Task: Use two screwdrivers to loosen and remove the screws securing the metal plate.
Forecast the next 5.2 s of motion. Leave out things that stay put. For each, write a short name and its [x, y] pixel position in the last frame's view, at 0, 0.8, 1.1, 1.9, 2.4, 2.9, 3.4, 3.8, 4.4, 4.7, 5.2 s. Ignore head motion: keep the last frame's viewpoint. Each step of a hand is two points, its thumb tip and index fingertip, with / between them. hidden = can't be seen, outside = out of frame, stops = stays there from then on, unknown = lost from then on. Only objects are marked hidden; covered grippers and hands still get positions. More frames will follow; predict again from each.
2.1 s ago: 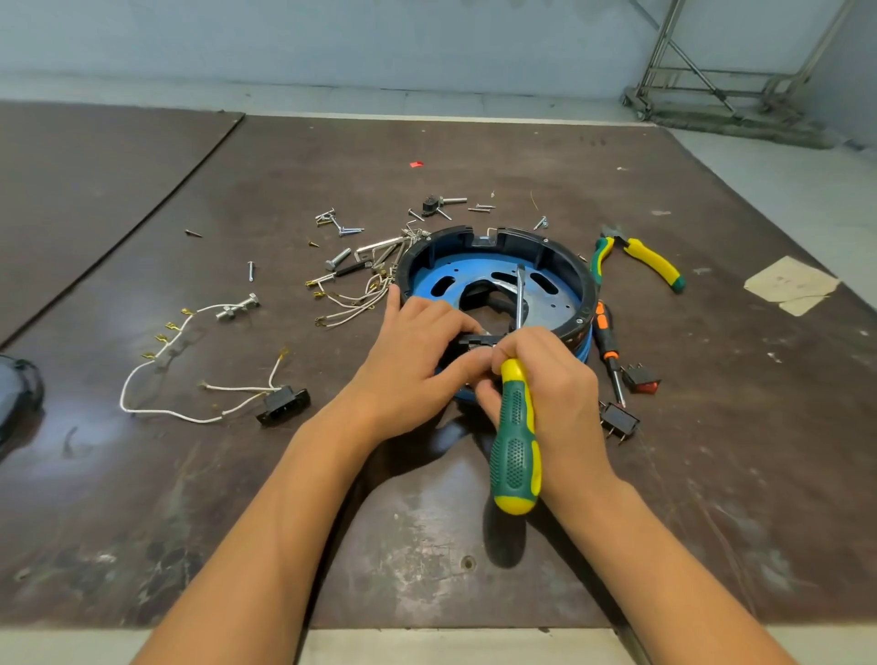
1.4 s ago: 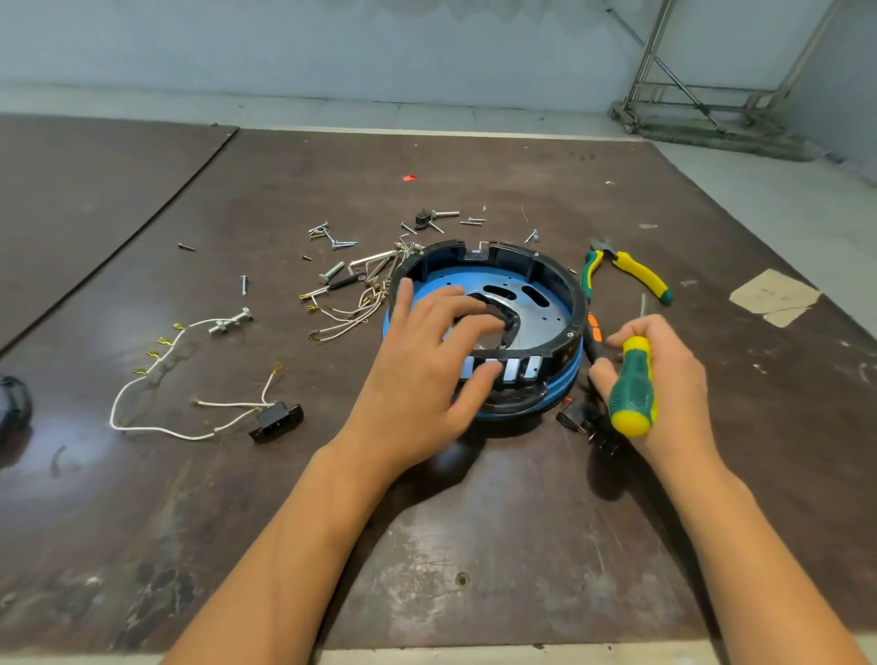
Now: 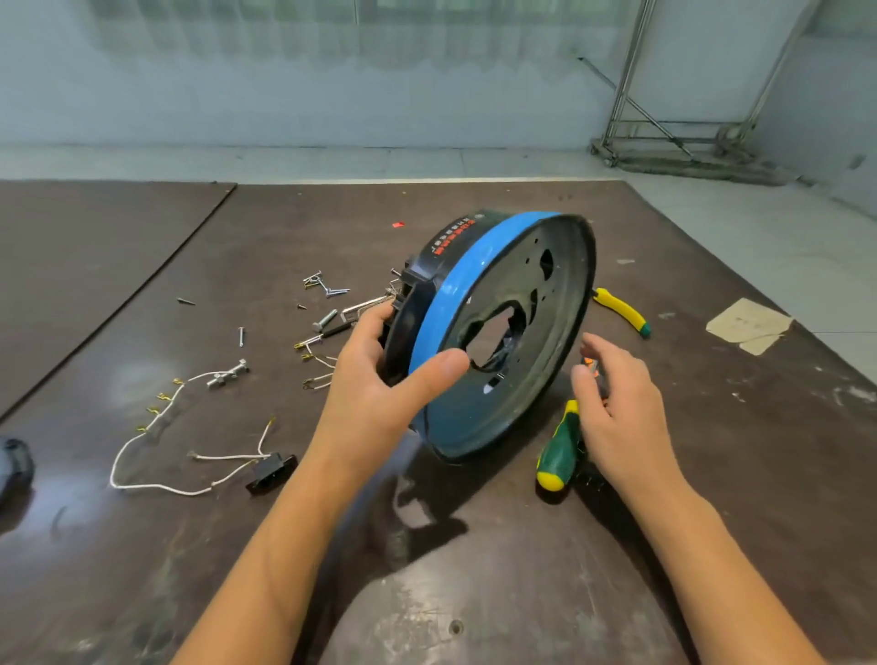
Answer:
round blue and black cooker base with metal plate: [491, 329] [441, 336] [468, 400] [464, 408] stops
black and orange screwdriver: [591, 365] [591, 365] [591, 365] [591, 365] [593, 372] [605, 327] [510, 404] [468, 428] [464, 434] [447, 446] [441, 446]
left hand: [464, 354]/[439, 309] [368, 365]/[348, 312] [367, 384]/[331, 301] [449, 405]/[443, 370] [480, 426]/[464, 389] [466, 460]/[479, 424] [469, 460]/[482, 443] [469, 459]/[472, 450] [473, 460]/[479, 455] [456, 448]/[478, 450] [448, 423]/[458, 432]
right hand: [578, 365]/[581, 334] [524, 399]/[526, 415] [573, 406]/[596, 421] [595, 391]/[576, 368] [577, 384]/[571, 389] [607, 333]/[629, 311] [523, 360]/[525, 306] [497, 365]/[490, 337] [510, 370]/[481, 347] [506, 383]/[473, 359] [498, 373]/[486, 360]

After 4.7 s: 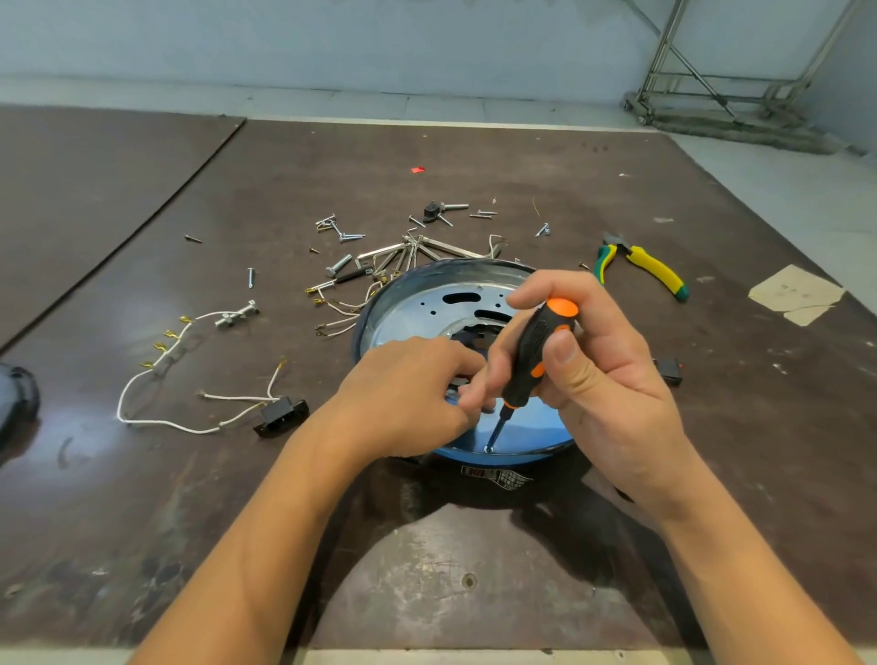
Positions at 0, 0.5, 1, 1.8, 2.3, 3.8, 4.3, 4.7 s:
black and orange screwdriver: [529, 363] [529, 362] [524, 354] [537, 355] [543, 352] [551, 355] [558, 353] [541, 359]
left hand: [478, 400]/[504, 403] [470, 374]/[480, 384] [476, 361]/[484, 370] [481, 364]/[491, 380] [482, 363]/[493, 375] [475, 357]/[488, 365] stops
right hand: [548, 327]/[510, 299] [540, 315]/[525, 301] [546, 311]/[545, 258] [537, 318]/[550, 265] [549, 308]/[557, 251] [532, 315]/[555, 256] [568, 308]/[560, 257] [558, 312]/[557, 261]

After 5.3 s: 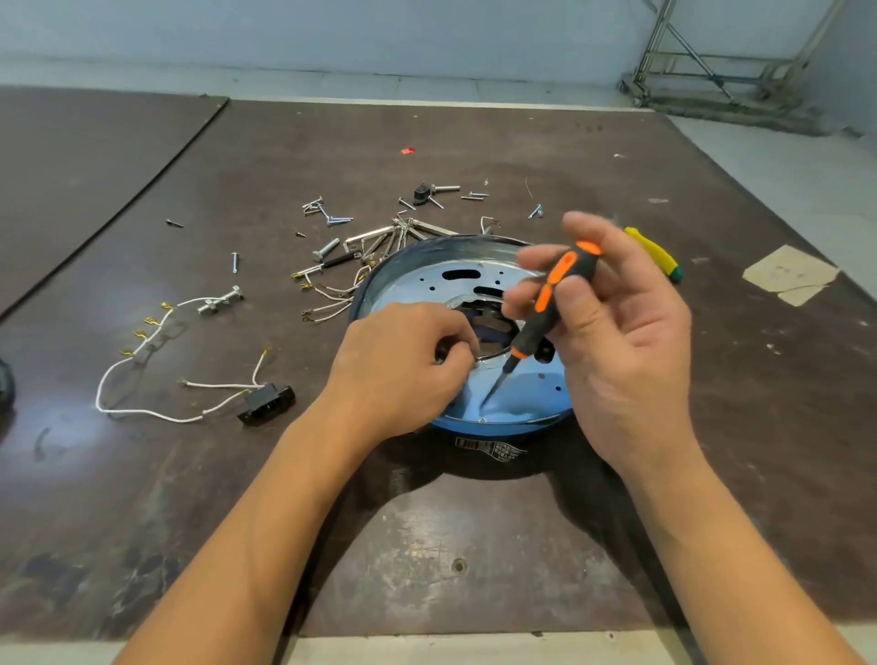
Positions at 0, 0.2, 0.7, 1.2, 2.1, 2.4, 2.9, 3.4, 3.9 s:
green and yellow screwdriver: hidden [619, 414] [620, 412] [688, 327] [408, 257] [396, 266] [401, 269] stops
black and orange screwdriver: [540, 319] [687, 293] [630, 356] [733, 366] [582, 309] [561, 322] [560, 330] [556, 332] [550, 333]
left hand: [462, 339]/[477, 348] [461, 336]/[477, 344] [462, 335]/[475, 345] [464, 331]/[496, 310] [384, 189]/[354, 179] [386, 181]/[341, 177] [368, 187]/[360, 160] [357, 192]/[350, 157] [357, 193]/[380, 175]
right hand: [561, 278]/[562, 229] [706, 249]/[729, 210] [597, 365]/[604, 345] [683, 300]/[660, 271] [586, 247]/[608, 233] [566, 252]/[566, 254] [587, 255]/[559, 262] [581, 267]/[549, 264] [569, 273]/[524, 246]

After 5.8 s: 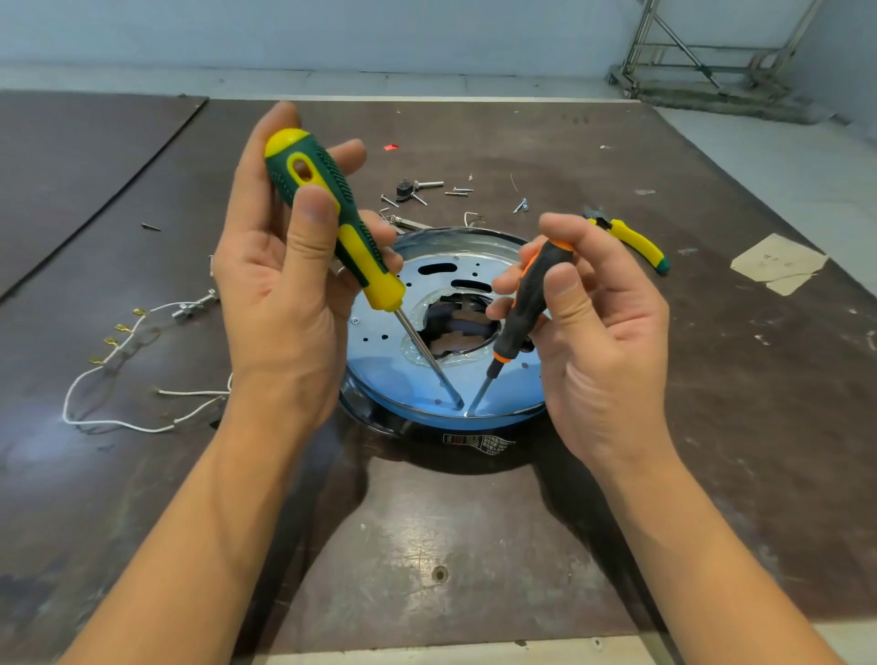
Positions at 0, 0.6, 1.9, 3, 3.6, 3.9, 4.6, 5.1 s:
green and yellow screwdriver: [363, 261] [363, 273] [366, 288] [371, 303] [377, 301] [382, 302] stops
black and orange screwdriver: [519, 319] [518, 319] [512, 316] [511, 318] [501, 316] [498, 316] [512, 318] [511, 324]
left hand: [317, 175]/[307, 110] [315, 197]/[306, 157] [376, 251]/[300, 199] [369, 265]/[311, 225] [373, 265]/[330, 241] [382, 266]/[339, 246] [383, 255]/[317, 216] [386, 266]/[324, 223]
right hand: [554, 259]/[539, 224] [542, 260]/[533, 222] [530, 263]/[529, 224] [518, 271]/[530, 224] [523, 266]/[518, 220] [513, 276]/[526, 207] [515, 282]/[524, 230] [499, 285]/[518, 230]

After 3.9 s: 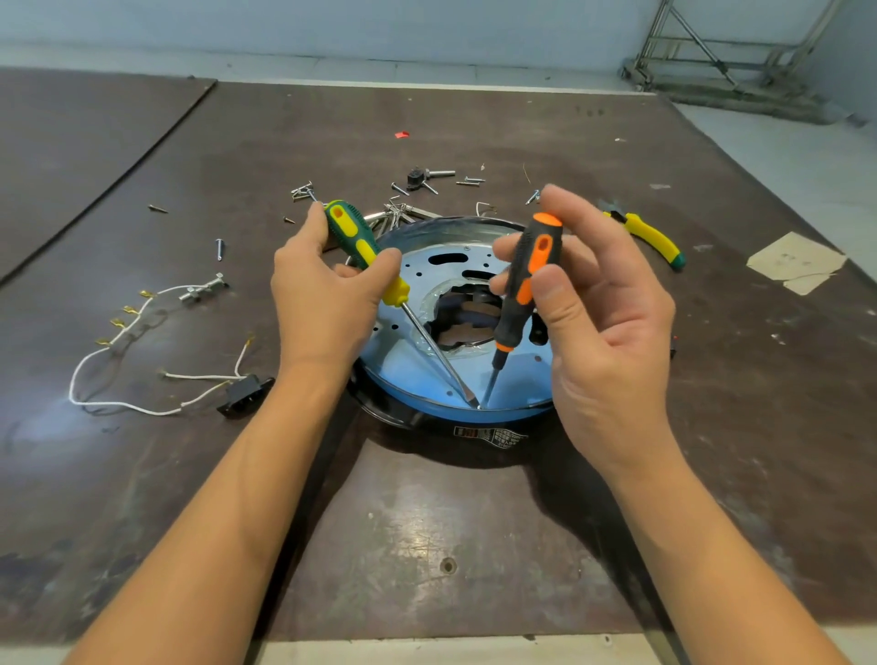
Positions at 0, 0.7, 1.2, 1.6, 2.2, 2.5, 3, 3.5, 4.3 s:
black and orange screwdriver: [517, 304] [532, 307] [531, 313] [526, 308] [529, 305] [529, 304] [534, 301] [536, 310] [527, 303]
left hand: [395, 252]/[351, 231] [397, 241]/[330, 199] [399, 253]/[336, 207] [401, 250]/[319, 204] [396, 246]/[334, 202] stops
right hand: [534, 263]/[550, 192] [536, 269]/[548, 216] [521, 272]/[542, 216] [538, 256]/[545, 212] [568, 255]/[560, 211] [558, 256]/[559, 209] [578, 256]/[567, 205] [556, 235]/[560, 208] [559, 255]/[556, 206]

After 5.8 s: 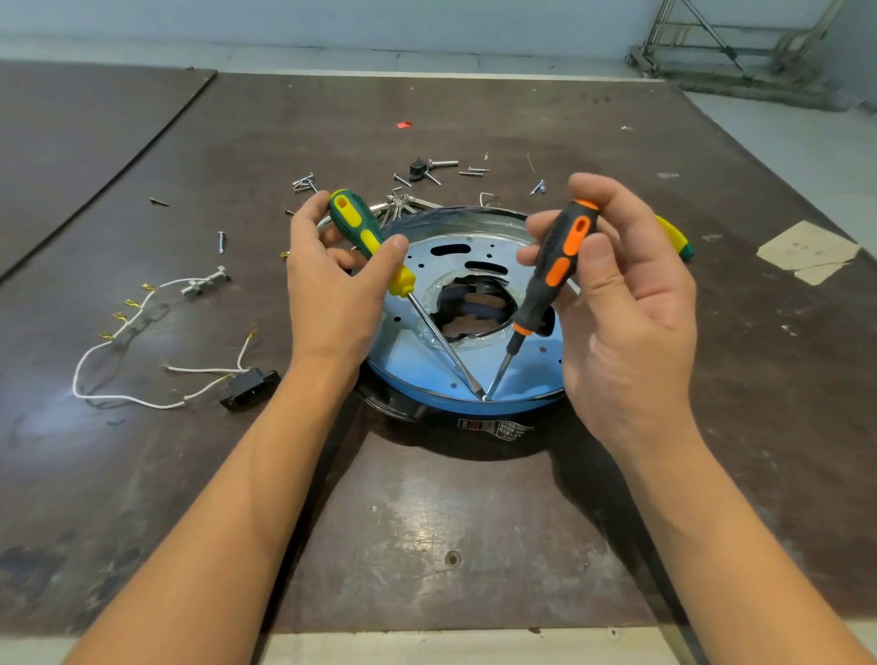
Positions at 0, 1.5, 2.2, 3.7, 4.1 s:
left hand: [399, 236]/[336, 197] [403, 250]/[344, 199] [412, 251]/[342, 197] stops
right hand: [578, 240]/[566, 195] [569, 236]/[561, 193] [572, 244]/[565, 193] [571, 239]/[563, 188] [554, 237]/[555, 188]

